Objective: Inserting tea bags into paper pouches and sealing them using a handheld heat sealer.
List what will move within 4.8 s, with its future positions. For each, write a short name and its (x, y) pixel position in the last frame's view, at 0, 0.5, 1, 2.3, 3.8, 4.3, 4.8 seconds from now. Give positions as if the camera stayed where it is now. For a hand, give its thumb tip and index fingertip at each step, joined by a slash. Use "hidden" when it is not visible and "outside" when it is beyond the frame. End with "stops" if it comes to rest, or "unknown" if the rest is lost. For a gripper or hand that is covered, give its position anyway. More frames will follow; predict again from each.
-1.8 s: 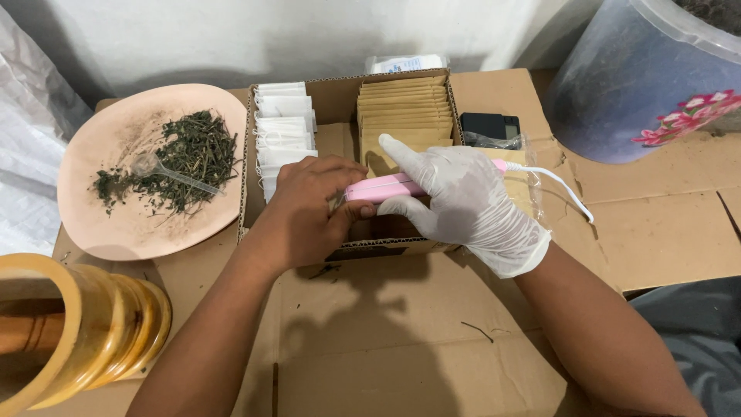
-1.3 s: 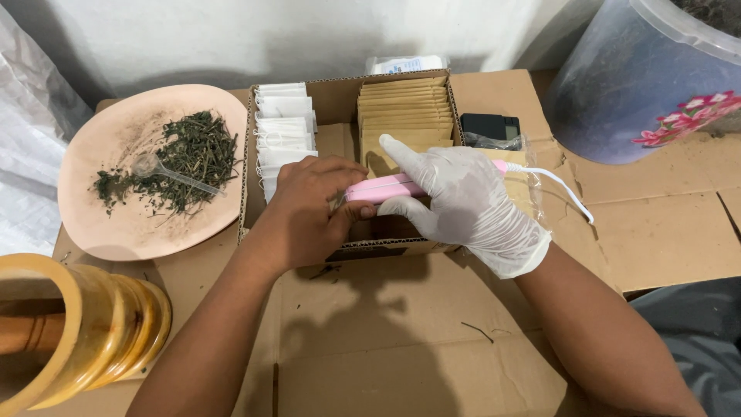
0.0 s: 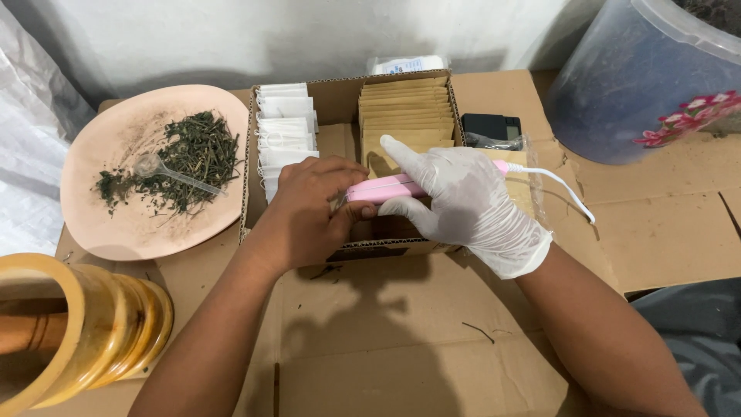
pink handheld heat sealer: (423, 183) (422, 184) (423, 177) (449, 307) stops
white tea bag with string: hidden hidden (376, 213) (375, 195) (429, 202) (391, 200) (370, 183)
left hand: (370, 206)/(369, 188) (370, 205)/(368, 189) (361, 208)/(361, 160) (358, 200)/(353, 156) (380, 208)/(379, 185) (364, 200)/(368, 172) (340, 189)/(339, 147)
right hand: (386, 203)/(383, 135) (387, 203)/(384, 136) (388, 200)/(390, 131) (394, 340)/(416, 302) (437, 173)/(424, 161) (401, 183)/(393, 161) (388, 167)/(371, 153)

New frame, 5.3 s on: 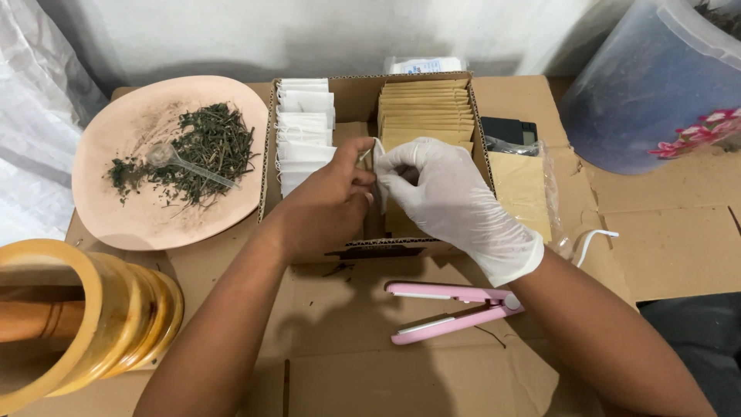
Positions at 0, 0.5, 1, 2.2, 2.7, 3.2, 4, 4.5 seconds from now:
brown paper pouch: (518, 191) (518, 191) (518, 191) (518, 191) (518, 191) (518, 191) (535, 180) (541, 182)
left hand: (365, 195)/(370, 144) (361, 194)/(374, 152) (361, 194)/(380, 161) (453, 196)/(466, 165) (531, 227)/(522, 243) (522, 228)/(506, 221) (534, 226)/(532, 218) (537, 201)/(527, 154)
right hand: (388, 179)/(375, 172) (393, 180)/(379, 167) (404, 177)/(390, 169) (477, 183)/(461, 168) (555, 232)/(543, 238) (554, 236)/(528, 220) (556, 224)/(552, 220) (563, 178)/(570, 168)

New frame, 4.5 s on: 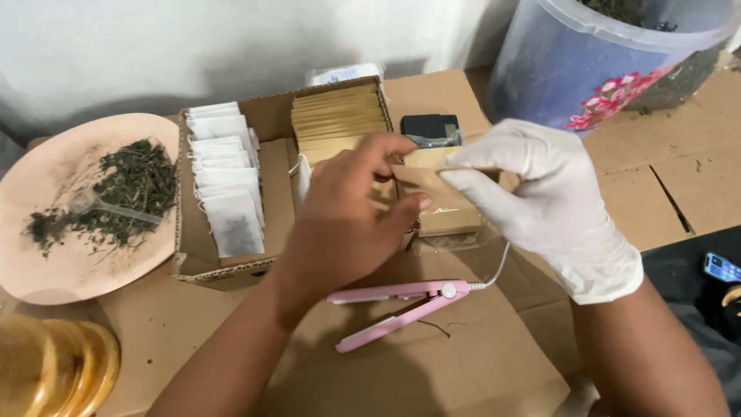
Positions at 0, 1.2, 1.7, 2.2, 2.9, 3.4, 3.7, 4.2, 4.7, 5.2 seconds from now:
brown paper pouch: (431, 182) (304, 204) (309, 207) (311, 210) (310, 204) (308, 210) stops
left hand: (426, 202)/(412, 158) (297, 194)/(269, 165) (303, 196)/(275, 166) (303, 192)/(277, 166) (298, 187)/(285, 155) (296, 187)/(279, 158) (288, 183)/(272, 156) (290, 181)/(270, 158) (296, 185)/(275, 159) (293, 184)/(275, 164)
right hand: (442, 177)/(445, 166) (299, 180)/(277, 149) (298, 177)/(280, 150) (312, 175)/(291, 148) (321, 169)/(298, 142) (309, 166)/(291, 150) (302, 160)/(293, 143) (303, 157)/(298, 143) (307, 158)/(300, 146) (306, 159)/(299, 149)

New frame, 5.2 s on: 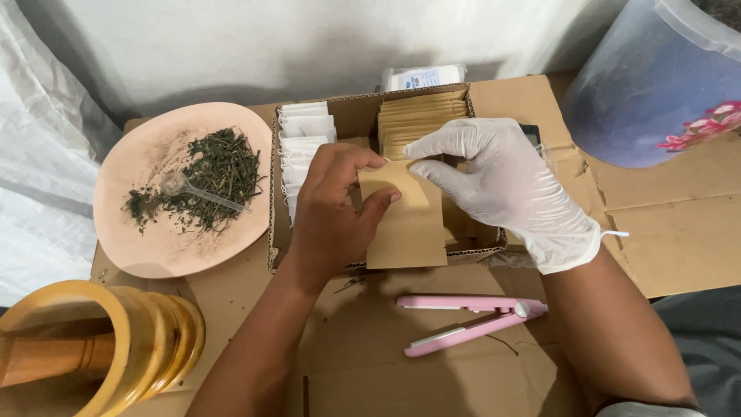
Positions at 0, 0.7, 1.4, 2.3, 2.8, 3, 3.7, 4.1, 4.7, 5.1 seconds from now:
brown paper pouch: (403, 214) (396, 193) (391, 201) (397, 197) (401, 194) (401, 198) (402, 203) (403, 193) (405, 197) (398, 186)
left hand: (392, 187)/(379, 167) (391, 182)/(373, 144) (391, 185)/(378, 146) (401, 204)/(377, 144) (401, 202)/(379, 157) (397, 197)/(385, 170) (387, 189)/(387, 200) (396, 198)/(393, 176) (389, 202)/(400, 181) (394, 210)/(388, 166)
right hand: (412, 165)/(406, 155) (415, 161)/(402, 138) (402, 175)/(401, 162) (391, 178)/(392, 146) (397, 176)/(394, 140) (399, 180)/(395, 135) (402, 202)/(402, 191) (412, 190)/(408, 192) (406, 217)/(393, 210) (405, 194)/(396, 186)

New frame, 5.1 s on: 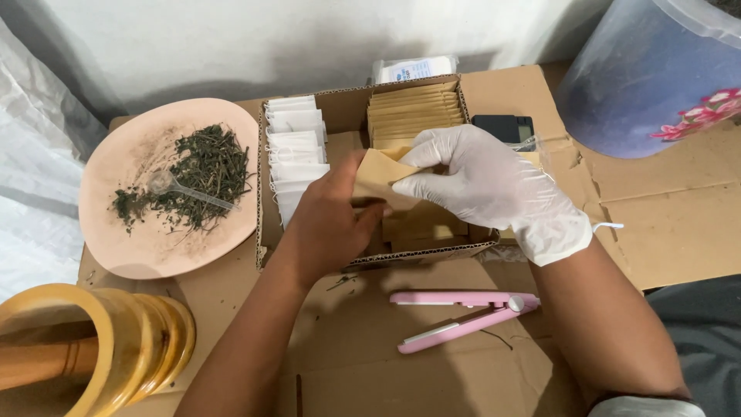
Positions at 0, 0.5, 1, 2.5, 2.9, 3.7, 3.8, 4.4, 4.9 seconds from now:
left hand: (385, 205)/(378, 160) (380, 203)/(377, 162) (377, 201)/(382, 165) (396, 227)/(373, 128) (406, 232)/(372, 132) (415, 218)/(372, 130) (416, 217)/(374, 129) (418, 226)/(378, 142) (415, 222)/(374, 135)
right hand: (394, 188)/(386, 181) (406, 170)/(404, 170) (400, 204)/(406, 195) (376, 204)/(412, 217) (385, 209)/(439, 217) (381, 192)/(421, 206) (380, 194)/(409, 213) (389, 188)/(425, 211) (393, 180)/(442, 196)

